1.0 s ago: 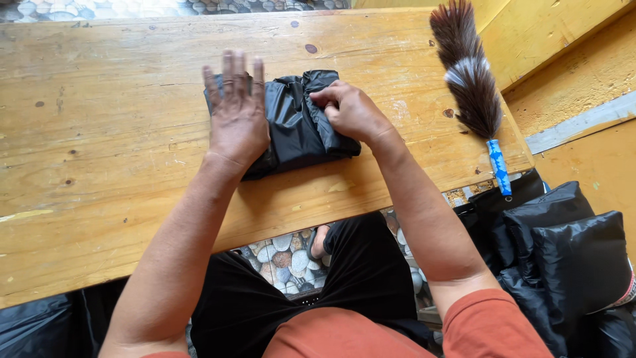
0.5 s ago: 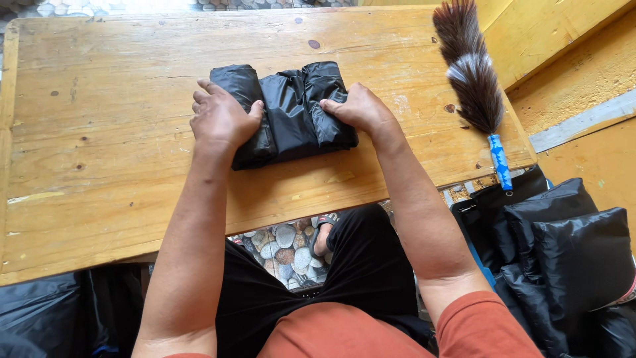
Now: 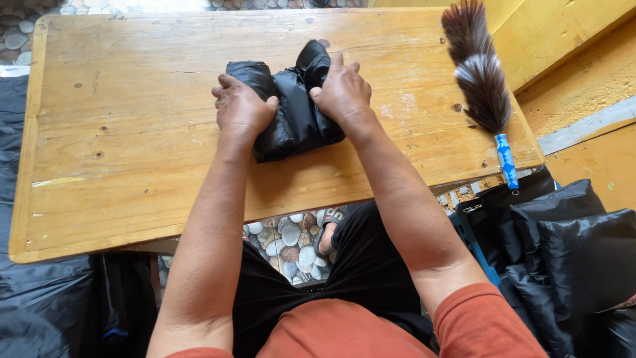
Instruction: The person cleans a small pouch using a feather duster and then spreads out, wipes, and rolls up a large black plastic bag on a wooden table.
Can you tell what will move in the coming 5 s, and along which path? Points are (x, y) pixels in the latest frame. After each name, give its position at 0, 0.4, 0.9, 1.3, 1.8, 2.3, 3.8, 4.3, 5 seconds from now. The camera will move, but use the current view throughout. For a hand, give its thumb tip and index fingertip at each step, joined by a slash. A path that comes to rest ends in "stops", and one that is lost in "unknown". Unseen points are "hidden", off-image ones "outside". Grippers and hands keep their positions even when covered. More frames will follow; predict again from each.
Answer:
folded black plastic bag: (288, 107) (278, 104) (280, 101) (282, 94) (280, 97) (283, 96) (296, 93) (300, 95) (302, 97)
left hand: (279, 105)/(228, 86) (276, 103)/(229, 83) (254, 73)/(242, 98) (257, 69)/(231, 96) (252, 93)/(245, 108) (290, 80)/(275, 60) (289, 89)/(259, 83) (289, 84)/(265, 94) (292, 88)/(267, 92)
right hand: (313, 98)/(338, 66) (277, 102)/(294, 83) (273, 122)/(275, 90) (290, 147)/(261, 102) (303, 128)/(282, 87) (304, 126)/(286, 94) (311, 83)/(332, 83) (331, 80)/(362, 57) (343, 77)/(340, 78)

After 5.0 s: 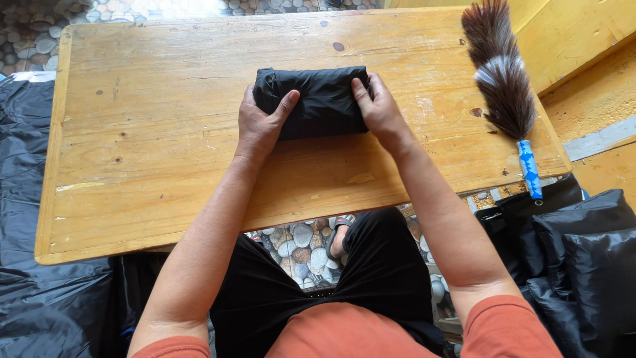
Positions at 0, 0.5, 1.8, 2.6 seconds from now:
left hand: (302, 94)/(277, 97) (296, 98)/(279, 93) (332, 128)/(314, 71) (323, 135)/(286, 73)
right hand: (354, 81)/(352, 82) (349, 65)/(349, 87) (331, 55)/(350, 79) (299, 87)/(301, 62)

